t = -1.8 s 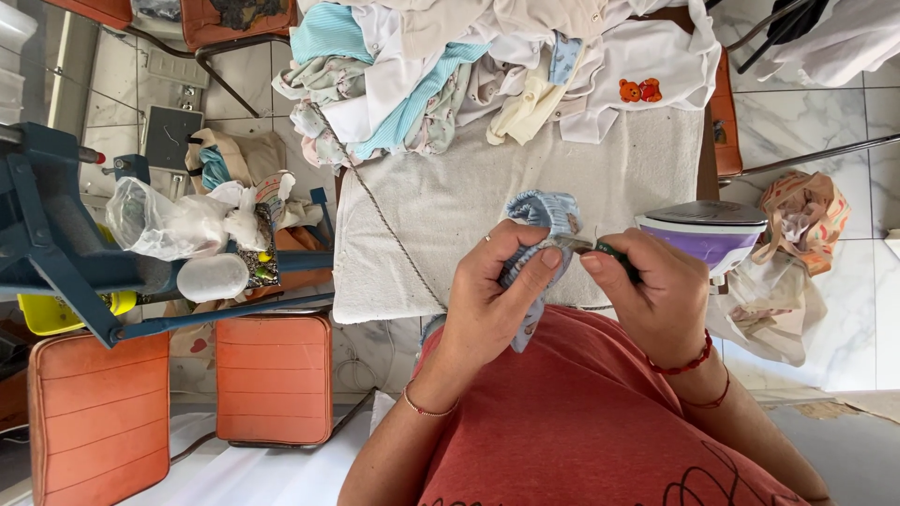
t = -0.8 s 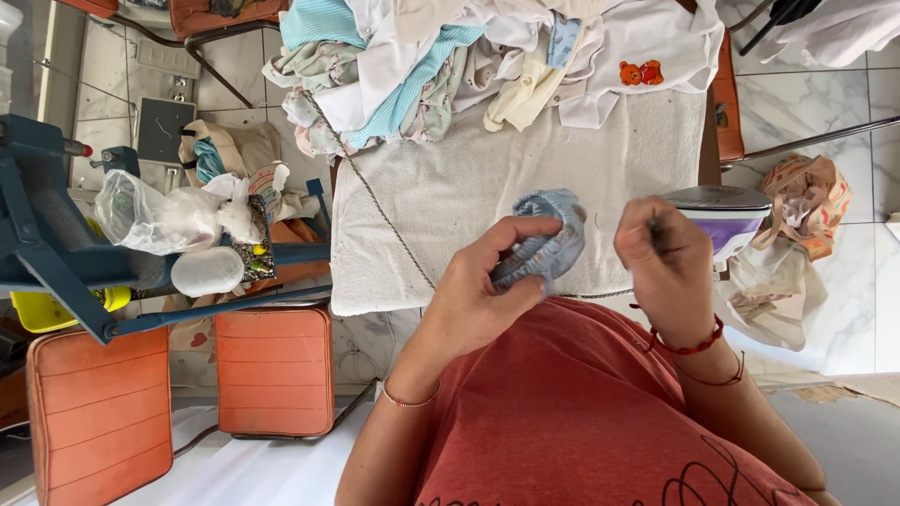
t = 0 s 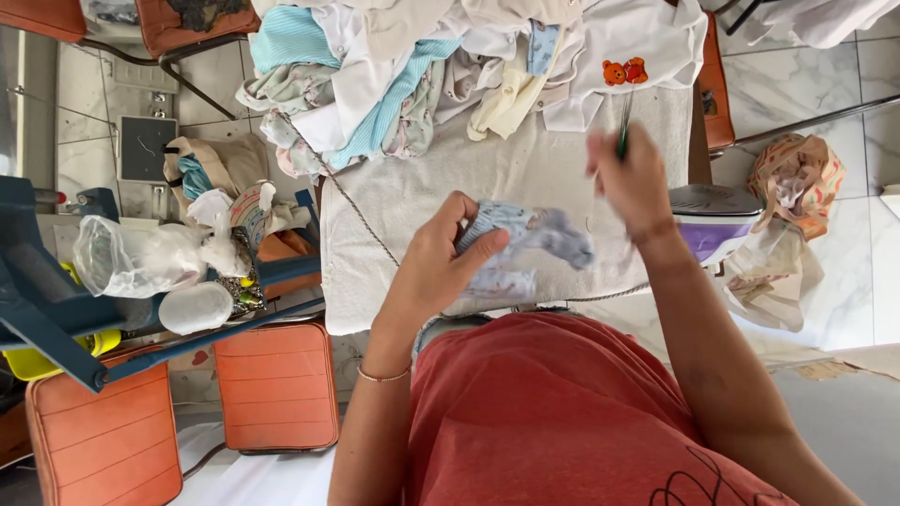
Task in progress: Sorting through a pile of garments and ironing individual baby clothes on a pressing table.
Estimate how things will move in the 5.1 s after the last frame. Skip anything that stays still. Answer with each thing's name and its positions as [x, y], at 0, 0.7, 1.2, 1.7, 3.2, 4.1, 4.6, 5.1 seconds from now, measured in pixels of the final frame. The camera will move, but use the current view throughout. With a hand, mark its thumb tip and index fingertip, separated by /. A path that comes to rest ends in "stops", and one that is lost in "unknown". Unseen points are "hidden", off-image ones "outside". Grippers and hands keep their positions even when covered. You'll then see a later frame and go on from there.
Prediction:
light blue printed baby pants: [517, 246] [501, 123] [475, 187] [477, 182] [471, 194] stops
green-handled thread snips: [623, 135] [581, 66] [581, 66] hidden hidden hidden hidden hidden
left hand: [503, 234]/[478, 233] [408, 104]/[385, 83] [418, 266]/[406, 223] [441, 204]/[421, 198] [559, 240]/[554, 244] [543, 233]/[543, 245] [559, 250]/[546, 246] [561, 240]/[556, 233]
right hand: [588, 136]/[602, 154] [610, 161]/[632, 151] [583, 267]/[575, 260] [592, 229]/[600, 231] [582, 242]/[578, 243] [572, 241]/[570, 242] stops

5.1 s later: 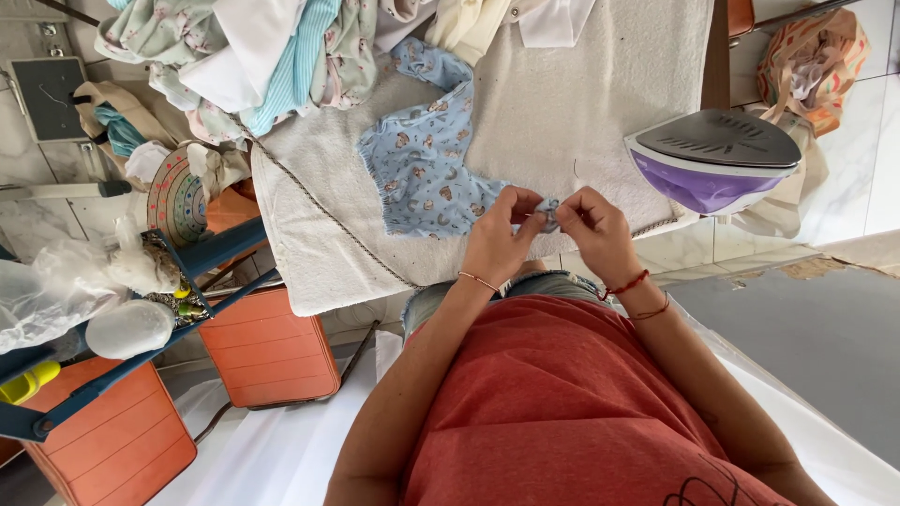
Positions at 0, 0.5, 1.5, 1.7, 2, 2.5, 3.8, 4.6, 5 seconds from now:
light blue printed baby pants: [429, 162] [427, 162] [428, 161] [433, 161] [433, 159] [432, 159] [433, 164] [444, 173] [441, 172]
left hand: [546, 217]/[539, 207] [541, 210]/[528, 210] [532, 223]/[515, 219] [501, 214]/[491, 216] [506, 228]/[486, 213] [501, 231]/[484, 221] [514, 224]/[497, 222] [576, 289]/[573, 227] [424, 214]/[395, 210]
right hand: [559, 208]/[559, 217] [552, 210]/[548, 201] [528, 231]/[531, 208] [534, 218]/[536, 205] [531, 215]/[528, 207] [529, 217]/[525, 216] [538, 221]/[539, 214] [622, 192]/[595, 198] [584, 224]/[583, 211]

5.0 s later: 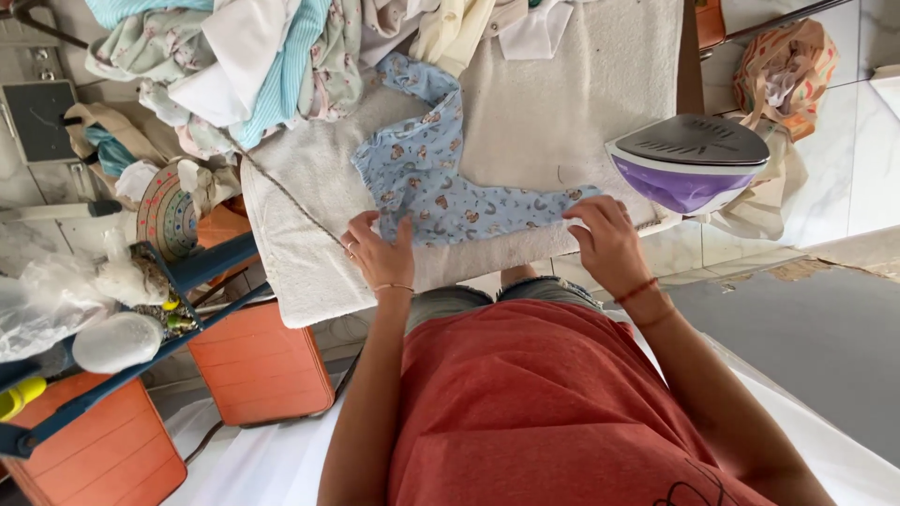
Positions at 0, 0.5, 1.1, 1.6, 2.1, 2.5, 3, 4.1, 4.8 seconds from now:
light blue printed baby pants: [429, 183] [437, 151] [436, 178] stops
left hand: [412, 223]/[384, 220] [370, 172]/[375, 163] [402, 230]/[399, 220] [460, 239]/[439, 196] [526, 267]/[534, 239] [540, 231]/[541, 230] [539, 238]/[549, 216] [522, 229]/[524, 226] [565, 278]/[584, 249]
right hand: [568, 227]/[566, 215] [602, 178]/[588, 174] [541, 225]/[538, 224] [565, 259]/[570, 222] [659, 216]/[696, 200] [585, 219]/[584, 213] [587, 211]/[579, 214] [562, 234]/[565, 221] [657, 205]/[695, 188]

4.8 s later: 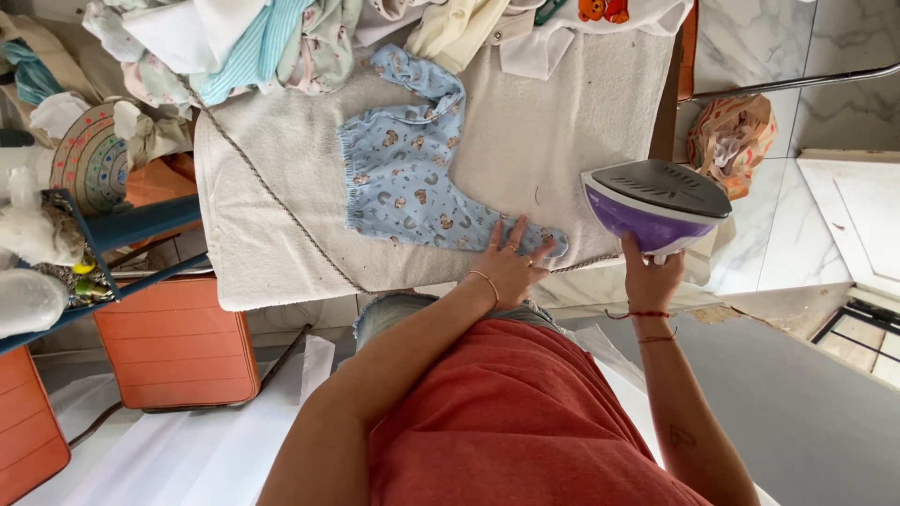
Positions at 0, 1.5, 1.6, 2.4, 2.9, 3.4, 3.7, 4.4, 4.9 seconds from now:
light blue printed baby pants: [408, 176] [381, 166] [377, 160] [386, 164] [386, 164] [391, 181] [418, 191] [378, 218] [374, 199]
purple and white clothes iron: [655, 208] [452, 241] [413, 233] [474, 240] [409, 233] [574, 204] [586, 188] stops
left hand: [525, 294]/[547, 269] [341, 219]/[322, 219] [340, 217]/[322, 215] [309, 217]/[272, 179] [313, 214]/[281, 174] [323, 156]/[314, 156] [415, 170]/[392, 170] [342, 154]/[318, 150] [482, 234]/[484, 216]
right hand: [622, 237]/[658, 227] [440, 259]/[477, 244] [402, 256]/[441, 239] [463, 261]/[497, 246] [398, 257]/[429, 235] [562, 211]/[596, 208] [512, 182]/[517, 132] [505, 236]/[511, 228] [521, 245]/[524, 239]

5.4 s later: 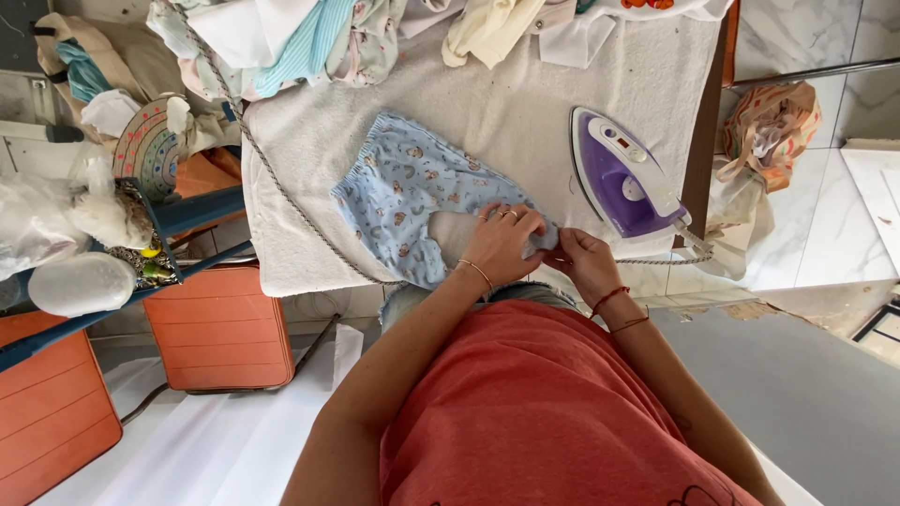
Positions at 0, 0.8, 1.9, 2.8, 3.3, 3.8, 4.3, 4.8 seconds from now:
left hand: [541, 252]/[537, 229] [553, 247]/[536, 247] [544, 238]/[529, 231] [525, 237]/[502, 219] [522, 240]/[508, 224] [523, 232]/[522, 210] [533, 239]/[548, 229] [533, 273]/[574, 234]
right hand: [561, 232]/[549, 232] [550, 233]/[548, 237] [548, 224]/[543, 225] [530, 227]/[536, 221] [530, 227]/[536, 224] [548, 216]/[550, 207] [588, 240]/[594, 234] [573, 243]/[575, 242]

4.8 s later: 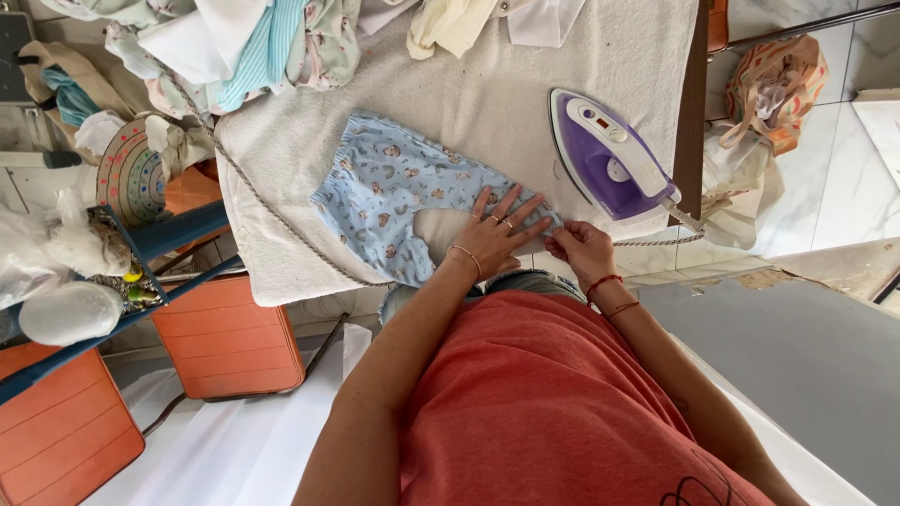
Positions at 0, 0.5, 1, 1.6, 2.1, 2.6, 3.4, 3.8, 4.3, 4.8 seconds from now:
light blue printed baby pants: [394, 187] [389, 189] [395, 188] [386, 194] [342, 219] [336, 203] [331, 220] [357, 254] [337, 233] [362, 260]
purple and white clothes iron: [610, 156] [598, 150] [483, 216] [515, 236] [401, 176] [463, 209] [389, 189] [357, 200] [352, 228] [337, 219]
left hand: [517, 263]/[554, 219] [514, 248]/[542, 225] [376, 140]/[347, 126] [362, 113]/[347, 113] [295, 142]/[299, 142] [351, 231]/[335, 242] [363, 270]/[362, 280] [381, 279]/[384, 288] [399, 296]/[402, 303] [405, 297]/[405, 301]
right hand: [555, 228]/[558, 227] [594, 163]/[629, 126] [468, 227]/[466, 189] [500, 251]/[501, 210] [369, 179]/[376, 137] [439, 224]/[439, 179] [383, 222]/[346, 214] [342, 239]/[305, 228] [342, 271]/[308, 260] [326, 270]/[291, 254]

